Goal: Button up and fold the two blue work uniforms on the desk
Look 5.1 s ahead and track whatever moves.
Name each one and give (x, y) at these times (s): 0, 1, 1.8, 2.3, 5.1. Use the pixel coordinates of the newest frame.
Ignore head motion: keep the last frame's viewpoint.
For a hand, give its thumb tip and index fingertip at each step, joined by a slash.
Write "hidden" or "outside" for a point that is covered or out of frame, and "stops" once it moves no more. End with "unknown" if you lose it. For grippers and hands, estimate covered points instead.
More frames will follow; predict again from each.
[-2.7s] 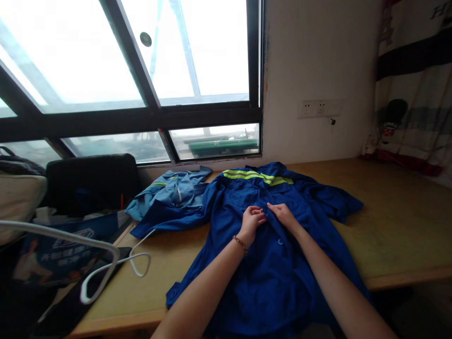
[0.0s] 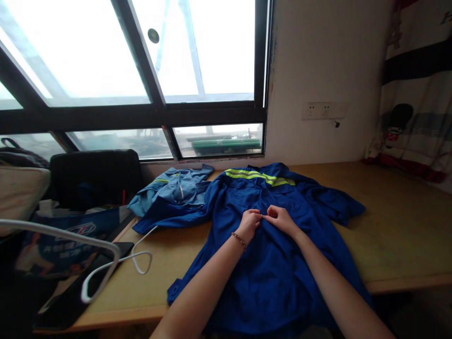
left hand: (264, 217)/(259, 211) (264, 219)/(263, 213) (268, 210)/(263, 217) (264, 207)/(259, 215) (287, 228)/(297, 245)
right hand: (264, 216)/(268, 218) (267, 209)/(271, 219) (262, 221)/(266, 223) (266, 223)/(264, 221) (281, 220)/(278, 213)

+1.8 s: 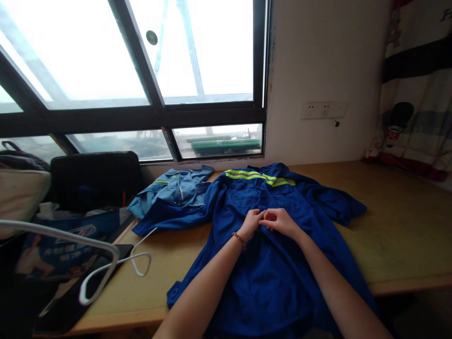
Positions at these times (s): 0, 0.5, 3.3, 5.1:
left hand: (268, 211)/(263, 218) (264, 208)/(259, 215) (287, 230)/(297, 246) (277, 227)/(277, 227)
right hand: (261, 222)/(266, 224) (266, 224)/(263, 222) (280, 221)/(278, 214) unknown

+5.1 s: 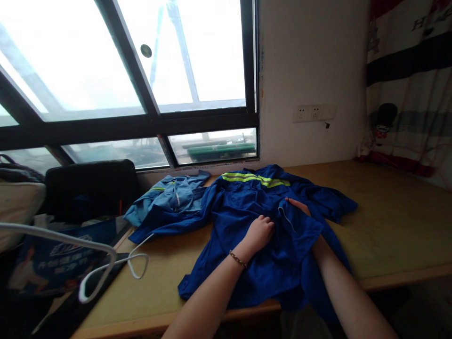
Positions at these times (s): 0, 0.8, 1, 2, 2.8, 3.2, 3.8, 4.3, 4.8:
dark blue work jacket with reflective stripes: (268, 231) (268, 222) (270, 216) (271, 213) (270, 215) stops
left hand: (272, 228)/(272, 229) (270, 221)/(273, 212) (271, 219)/(275, 209) (283, 235)/(288, 228) (275, 223)/(272, 222) (274, 225)/(273, 223) (276, 225)/(274, 225) (273, 225)/(269, 222) (272, 227)/(269, 221)

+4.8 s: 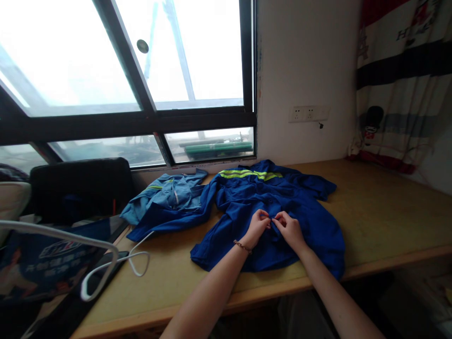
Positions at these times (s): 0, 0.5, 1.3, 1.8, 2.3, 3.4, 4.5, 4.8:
left hand: (271, 221)/(268, 216) (274, 223)/(272, 215) (264, 212)/(260, 206) (271, 219)/(270, 218) (272, 217)/(271, 216) (264, 211)/(261, 212) (273, 258)/(274, 246) (271, 252)/(270, 249)
right hand: (274, 220)/(276, 221) (277, 216)/(279, 221) (273, 225)/(272, 217) (269, 228)/(272, 208) (283, 222)/(279, 218) (272, 224)/(272, 225) (296, 206)/(293, 204) (292, 207)/(290, 205)

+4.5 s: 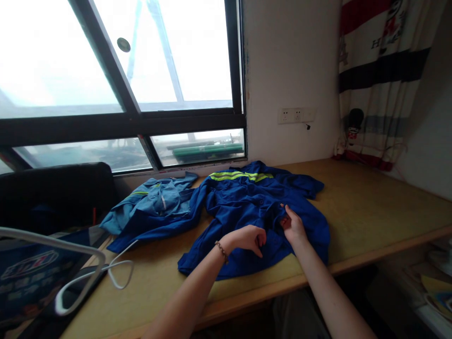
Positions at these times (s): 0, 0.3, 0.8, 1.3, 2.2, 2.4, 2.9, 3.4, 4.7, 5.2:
left hand: (264, 260)/(265, 248) (262, 254)/(260, 251) (263, 253)/(262, 249) (244, 215)/(246, 213) (250, 254)/(254, 252) (255, 259)/(255, 254) (261, 235)/(261, 236) (260, 233)/(260, 232) (256, 231)/(258, 231) (258, 237)/(257, 233)
right hand: (285, 206)/(283, 205) (282, 207)/(280, 206) (283, 207)/(281, 206) (287, 207)/(285, 206) (282, 209)/(280, 209) (279, 211)/(277, 212) (271, 217)/(267, 219) (266, 223)/(270, 233) (261, 232)/(261, 231) (260, 235)/(258, 236)

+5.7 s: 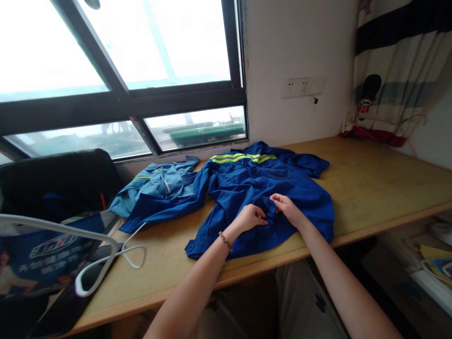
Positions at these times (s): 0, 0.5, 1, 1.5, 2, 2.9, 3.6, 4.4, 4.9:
dark blue work jacket with reflective stripes: (260, 195) (260, 194) (260, 194) (259, 194) (259, 194) (260, 195) (260, 195) (263, 196) (266, 215)
left hand: (268, 223)/(266, 219) (268, 211)/(269, 208) (279, 232)/(274, 229) (268, 210)/(263, 208) (263, 216)/(262, 214) (260, 208)/(258, 209) (268, 208)/(267, 204) (233, 251)/(238, 228) (161, 289)/(153, 270)
right hand: (270, 201)/(269, 205) (269, 203)/(269, 202) (275, 198)/(276, 200) (270, 199)/(275, 212) (265, 211)/(264, 211) (264, 210)/(268, 214) (270, 202)/(277, 209) (313, 230)/(312, 213) (382, 247)/(375, 237)

